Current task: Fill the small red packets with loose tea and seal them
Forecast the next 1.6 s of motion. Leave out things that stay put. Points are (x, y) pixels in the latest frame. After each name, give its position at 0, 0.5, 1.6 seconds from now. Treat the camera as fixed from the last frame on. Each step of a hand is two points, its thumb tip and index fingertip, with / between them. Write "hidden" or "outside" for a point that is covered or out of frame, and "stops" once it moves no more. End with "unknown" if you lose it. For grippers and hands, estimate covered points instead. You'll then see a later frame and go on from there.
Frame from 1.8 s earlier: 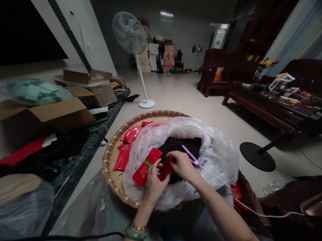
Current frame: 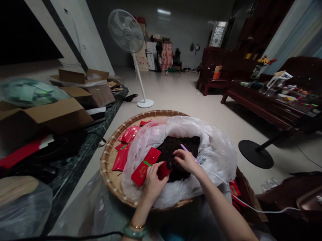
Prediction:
right hand: (175, 160)/(170, 157) (177, 174)/(170, 173) (166, 165)/(165, 165)

